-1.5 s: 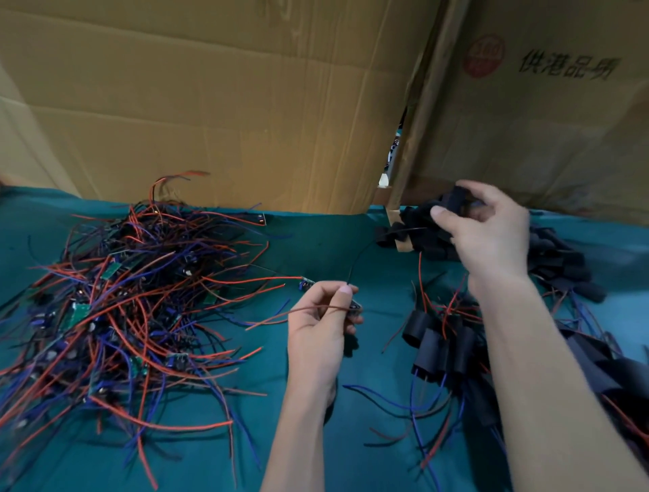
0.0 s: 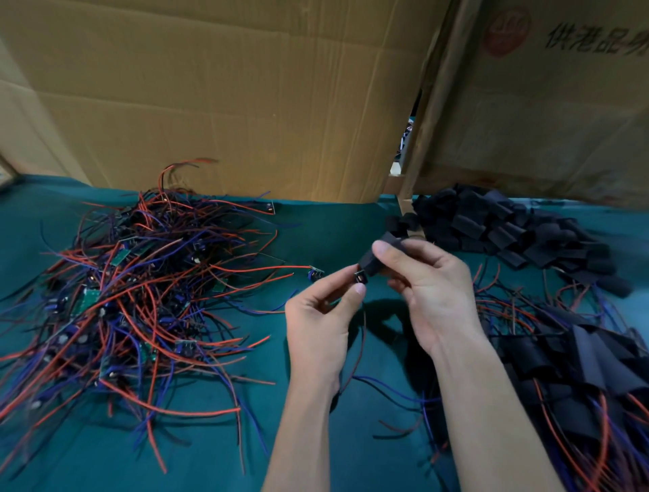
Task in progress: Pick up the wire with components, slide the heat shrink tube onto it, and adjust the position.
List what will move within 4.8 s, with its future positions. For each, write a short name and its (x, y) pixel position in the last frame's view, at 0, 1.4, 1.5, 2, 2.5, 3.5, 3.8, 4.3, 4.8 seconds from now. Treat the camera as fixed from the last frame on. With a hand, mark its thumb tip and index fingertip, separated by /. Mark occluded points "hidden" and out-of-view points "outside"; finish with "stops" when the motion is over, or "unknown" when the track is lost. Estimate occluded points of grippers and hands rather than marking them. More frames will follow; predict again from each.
small circuit board with wire leads: (315, 274) (315, 274) (340, 279) (393, 255) (362, 304) (352, 299) (369, 319) (391, 321) (389, 316)
black heat shrink tube: hidden hidden hidden hidden hidden (358, 272) (392, 258) (450, 227) (445, 230)
left hand: (363, 288)/(359, 266) (335, 301)/(332, 284) (340, 295)/(342, 295) (315, 296)/(309, 286) (352, 277)/(372, 278) (346, 273)/(374, 284) (366, 284)/(381, 265) (391, 316)/(416, 326) (394, 310)/(412, 327)
right hand: (377, 245)/(385, 245) (382, 252)/(378, 244) (337, 280)/(321, 272) (399, 254)/(389, 242) (410, 245)/(397, 239) (337, 276)/(344, 261) (380, 255)/(393, 251) (450, 213)/(459, 227) (453, 213)/(455, 221)

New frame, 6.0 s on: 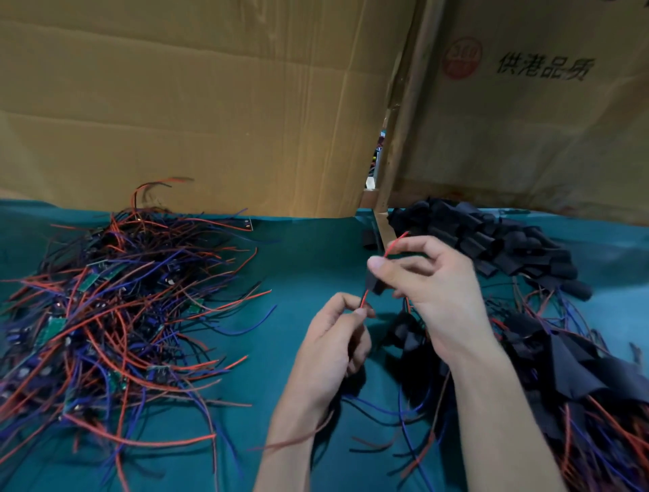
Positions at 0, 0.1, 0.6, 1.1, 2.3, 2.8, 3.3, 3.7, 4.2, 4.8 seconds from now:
small circuit board with wire leads: (355, 323) (350, 331) (347, 310) (358, 311) hidden hidden hidden hidden hidden hidden
black heat shrink tube: (377, 279) (362, 291) (366, 297) (362, 304) hidden hidden hidden hidden hidden hidden
small circuit board with wire leads: hidden hidden hidden hidden hidden hidden (237, 251) (317, 311) (335, 320) (327, 329)
black heat shrink tube: hidden hidden hidden hidden hidden hidden hidden hidden (372, 297) (332, 317)
left hand: (365, 310)/(371, 315) (356, 326)/(362, 307) (357, 321)/(345, 302) (354, 313)/(345, 298) (346, 308)/(352, 302) unknown
right hand: (372, 260)/(388, 252) (354, 275)/(373, 263) (362, 283)/(368, 278) (348, 282)/(358, 289) (348, 252)/(361, 234) (200, 317)/(217, 307) (298, 249)/(316, 258) (329, 353)/(343, 357) (354, 297)/(358, 269) (323, 325)/(332, 300)

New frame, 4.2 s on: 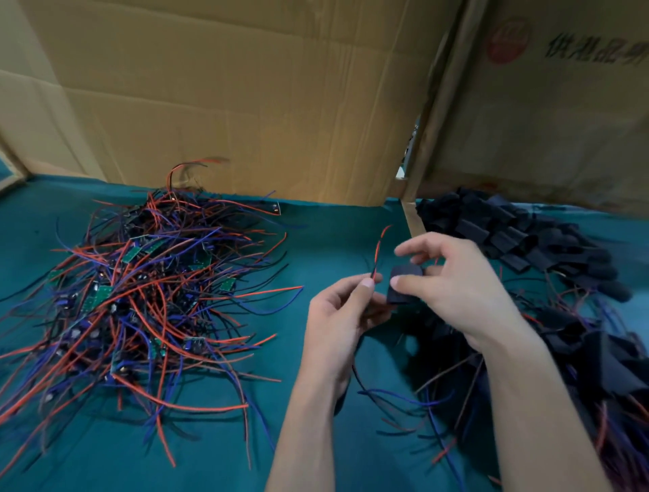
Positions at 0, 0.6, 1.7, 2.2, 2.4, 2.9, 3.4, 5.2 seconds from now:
small circuit board with wire leads: (365, 304) (356, 313) (382, 315) (379, 318) (380, 313) (374, 295) (382, 289) hidden
black heat shrink tube: (405, 284) (364, 301) (477, 226) (452, 245) (404, 275) (406, 267) (397, 271) hidden
left hand: (369, 283)/(382, 279) (362, 282)/(371, 280) (395, 306)/(411, 305) (394, 305)/(407, 304) (388, 298)/(398, 289) (376, 305)/(370, 279) (385, 292)/(379, 284) (366, 299)/(373, 290)
right hand: (386, 283)/(392, 256) (357, 308)/(365, 285) (493, 209)/(501, 222) (461, 225)/(478, 224) (402, 262)/(428, 231) (409, 256)/(426, 240) (407, 257)/(412, 245) (291, 276)/(298, 261)

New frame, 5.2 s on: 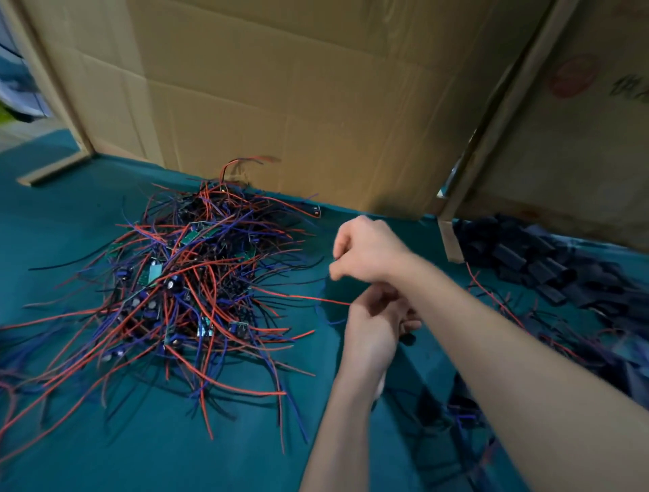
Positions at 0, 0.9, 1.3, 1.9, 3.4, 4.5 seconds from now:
small circuit board with wire leads: hidden (384, 319) (387, 323) (384, 317) (392, 319) (404, 284)
left hand: (404, 309)/(412, 302) (392, 311)/(404, 292) (383, 272)/(429, 291) (368, 272)/(415, 278) (418, 309)/(430, 293) (408, 295)/(403, 280)
right hand: (331, 278)/(340, 264) (497, 266)/(509, 265) (497, 279)/(512, 278) (502, 272)/(509, 263) (429, 281)/(441, 263) (435, 280)/(445, 266)

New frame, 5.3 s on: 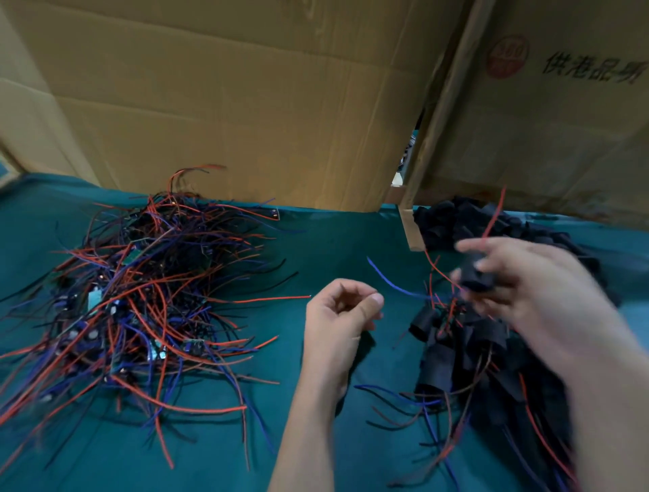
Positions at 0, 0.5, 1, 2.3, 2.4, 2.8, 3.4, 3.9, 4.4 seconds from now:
small circuit board with wire leads: (473, 279) (491, 380) stops
black heat shrink tube: (477, 272) (491, 379) stops
small circuit board with wire leads: hidden hidden (291, 221) (384, 334) (387, 338) (384, 340) (382, 336) stops
black heat shrink tube: hidden hidden hidden hidden (541, 247) (478, 198) (445, 219) (427, 223) (397, 269)
right hand: (467, 266)/(457, 256) (229, 300)/(232, 294) (337, 217)/(339, 228) (506, 283)/(518, 267) (523, 255)/(536, 239) (464, 187)/(474, 189) (460, 206)/(464, 215) (435, 213)/(441, 215) (387, 259)/(404, 246)

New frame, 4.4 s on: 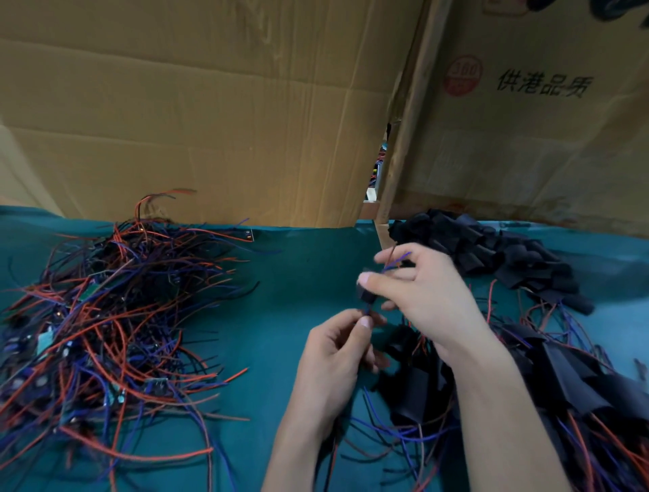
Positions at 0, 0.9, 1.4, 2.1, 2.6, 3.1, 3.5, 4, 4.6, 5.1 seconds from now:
small circuit board with wire leads: (360, 355) (354, 310) (354, 316) hidden hidden hidden hidden hidden hidden hidden
black heat shrink tube: (369, 287) (362, 298) (360, 308) hidden hidden hidden hidden hidden hidden hidden
small circuit board with wire leads: hidden hidden hidden hidden hidden (239, 286) (296, 307) (342, 337) (348, 347) (347, 347)
black heat shrink tube: hidden hidden hidden hidden hidden hidden hidden hidden (427, 220) (314, 207)
left hand: (367, 318)/(384, 326) (353, 316)/(345, 317) (349, 322)/(341, 311) (349, 322)/(352, 320) (340, 323)/(348, 316) (329, 322)/(333, 302) (304, 301)/(320, 299) (342, 314)/(364, 307) (343, 309)/(366, 311) (347, 314)/(368, 321)
right hand: (359, 278)/(375, 264) (354, 282)/(361, 285) (347, 290)/(359, 291) (481, 263)/(473, 269) (199, 380)/(189, 392) (327, 276)/(321, 280) (359, 372)/(352, 380) (438, 248)/(426, 246) (412, 229)/(426, 208) (306, 223)/(312, 190)

